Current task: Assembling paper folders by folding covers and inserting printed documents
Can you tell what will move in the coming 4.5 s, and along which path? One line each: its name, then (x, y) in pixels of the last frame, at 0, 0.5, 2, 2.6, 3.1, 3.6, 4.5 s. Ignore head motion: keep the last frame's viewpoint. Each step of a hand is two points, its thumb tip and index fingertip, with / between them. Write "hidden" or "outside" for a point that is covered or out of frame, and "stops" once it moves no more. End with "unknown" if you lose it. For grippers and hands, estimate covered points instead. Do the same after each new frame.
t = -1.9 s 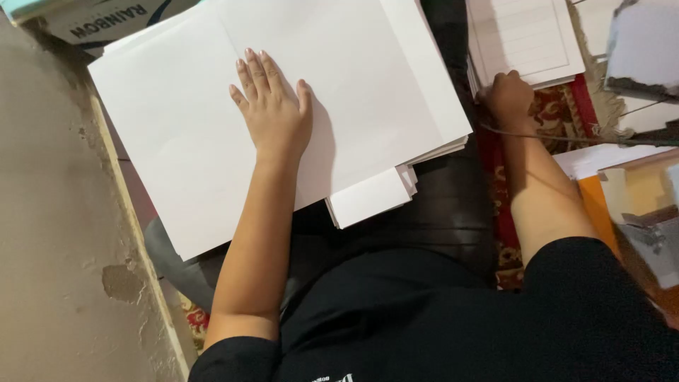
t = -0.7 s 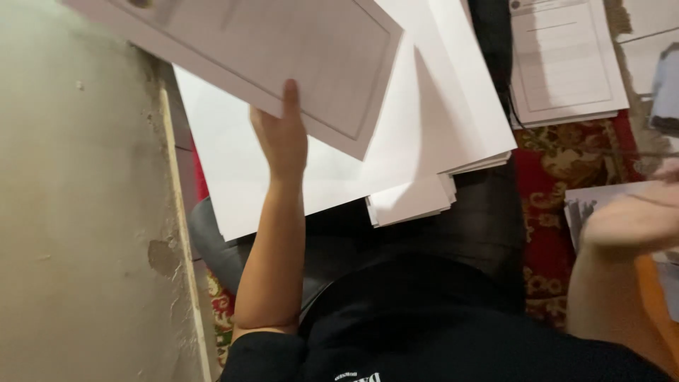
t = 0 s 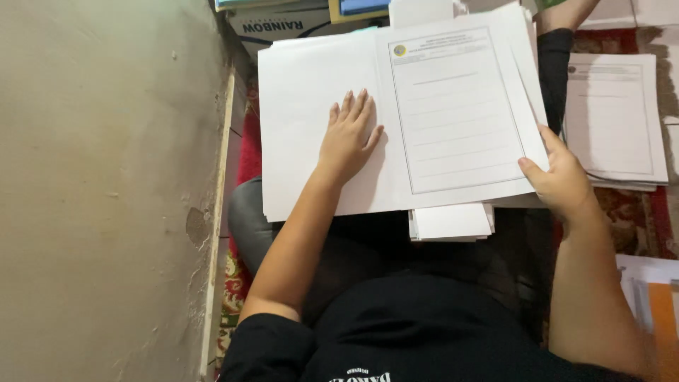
white paper folder with printed cover: (456, 111) (451, 113) (450, 116) (451, 115) (439, 93) (383, 120) (396, 119)
left hand: (381, 125)/(370, 92) (394, 145)/(385, 102) (395, 148)/(388, 111) (394, 147)/(388, 112) (389, 139)/(388, 113) (202, 118)/(223, 92) (390, 116)/(386, 87)
right hand: (523, 156)/(527, 122) (515, 166)/(536, 130) (522, 147)/(538, 125) (554, 129)/(525, 116) (425, 159)/(399, 144) (386, 194)/(380, 165) (468, 153)/(499, 123)

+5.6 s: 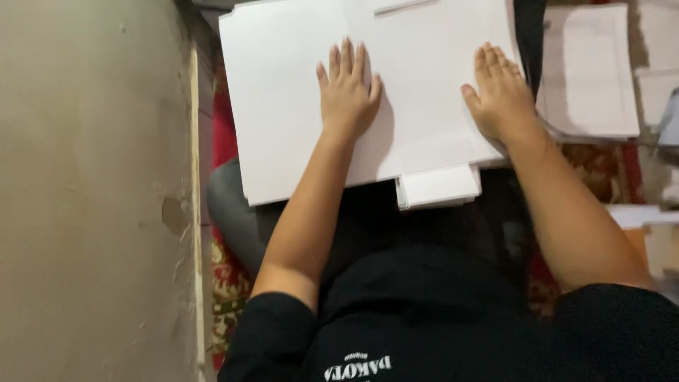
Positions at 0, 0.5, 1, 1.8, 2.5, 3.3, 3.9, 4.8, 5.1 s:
left hand: (375, 79)/(358, 46) (378, 82)/(359, 46) (377, 81)/(356, 48) (365, 12)/outside (377, 95)/(368, 61) (376, 95)/(368, 60) (376, 93)/(369, 61) (373, 104)/(369, 68) (372, 103)/(364, 69)
right hand: (463, 86)/(478, 50) (449, 21)/outside (454, 53)/(469, 18) (456, 56)/(472, 20) (472, 150)/(459, 80) (386, 155)/(408, 109) (391, 100)/(425, 55) outside (414, 3)/outside

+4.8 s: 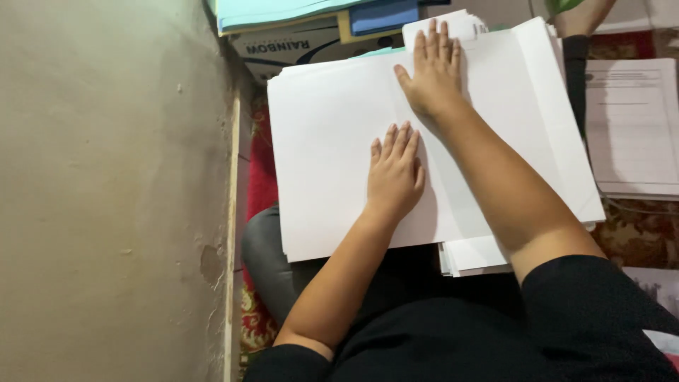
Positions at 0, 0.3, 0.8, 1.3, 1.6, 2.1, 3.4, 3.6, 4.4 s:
white paper folder with printed cover: (419, 146) (419, 148) (429, 143) (433, 143) (434, 151) (418, 145) (352, 157) stops
white paper folder with printed cover: (633, 125) (633, 125) (633, 125) (633, 125) (633, 125) (633, 125) (633, 125) (633, 125) (642, 150)
left hand: (418, 165)/(416, 131) (418, 165)/(411, 131) (426, 116)/(404, 89) (420, 101)/(409, 73) (403, 130)/(412, 99) (411, 124)/(406, 94) (482, 133)/(486, 104) (479, 133)/(484, 106) (474, 133)/(481, 109)
right hand: (398, 65)/(423, 28) (463, 71)/(492, 35) (503, 182)/(527, 138) (479, 162)/(509, 119) (423, 172)/(428, 123) (487, 71)/(509, 34) (640, 233)/(635, 206) (613, 201)/(612, 199) (593, 184)/(593, 185)

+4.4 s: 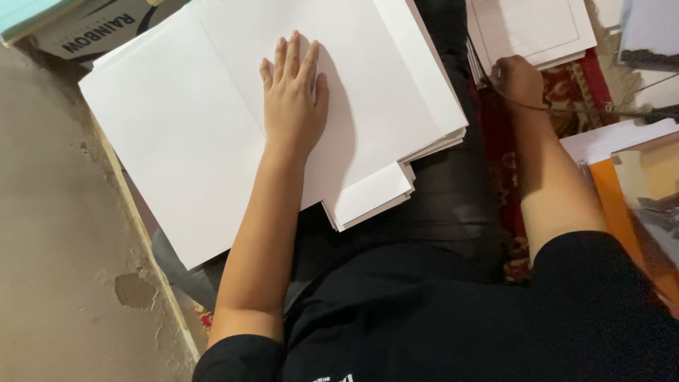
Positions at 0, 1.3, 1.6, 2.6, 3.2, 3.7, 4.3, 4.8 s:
white paper folder with printed cover: (528, 21) (281, 62) (258, 103) (177, 175) (247, 139) (238, 159) (181, 173) (139, 208)
left hand: (318, 76)/(316, 43) (240, 98)/(214, 74) (238, 131)/(208, 112) (189, 149)/(147, 140) (285, 148)/(263, 110) (292, 154)/(259, 110) (285, 143)/(269, 110) (58, 203)/(60, 162)
right hand: (497, 73)/(497, 75) (636, 60)/(628, 64) (411, 111)/(413, 55) (365, 150)/(393, 83) (414, 76)/(417, 36) (403, 90)/(411, 43) (321, 136)/(310, 90) (297, 188)/(283, 151)

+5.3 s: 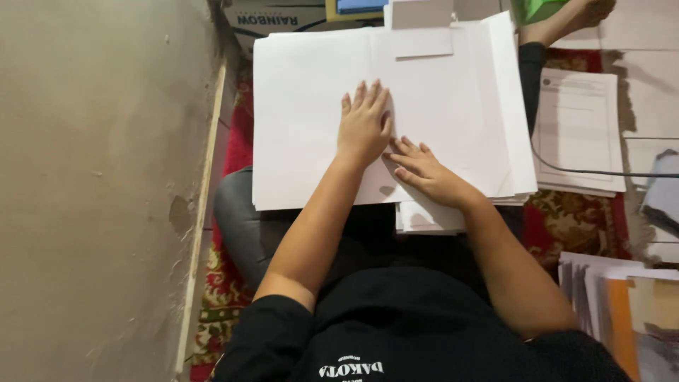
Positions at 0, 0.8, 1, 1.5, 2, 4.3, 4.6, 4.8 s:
left hand: (389, 118)/(389, 91) (386, 119)/(380, 89) (387, 118)/(380, 89) (391, 119)/(378, 89) (386, 118)/(377, 88) (385, 123)/(382, 92) (383, 123)/(376, 94) (386, 130)/(375, 100)
right hand: (394, 176)/(384, 154) (454, 103)/(483, 74) (455, 70)/(478, 41) (464, 124)/(481, 93) unknown

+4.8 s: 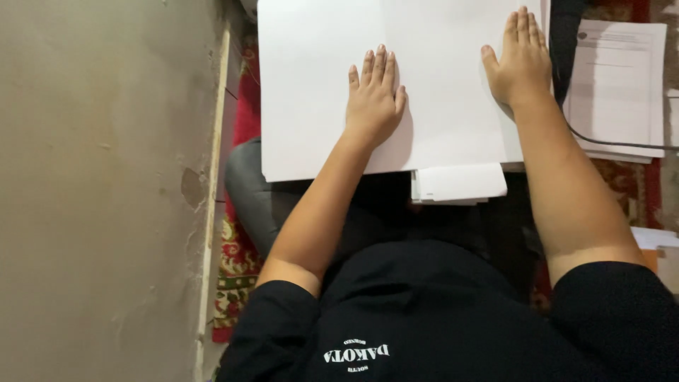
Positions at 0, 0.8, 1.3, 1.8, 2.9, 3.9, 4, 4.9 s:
left hand: (402, 88)/(391, 54) (404, 18)/outside (392, 85)/(387, 54) (388, 95)/(380, 58) (447, 23)/outside (374, 43)/(371, 10) (377, 45)/(370, 10) (428, 94)/(419, 56)
right hand: (487, 47)/(515, 12) (487, 47)/(519, 11) (414, 100)/(431, 54) outside (438, 120)/(452, 71) (389, 15)/outside outside (480, 42)/(516, 9)

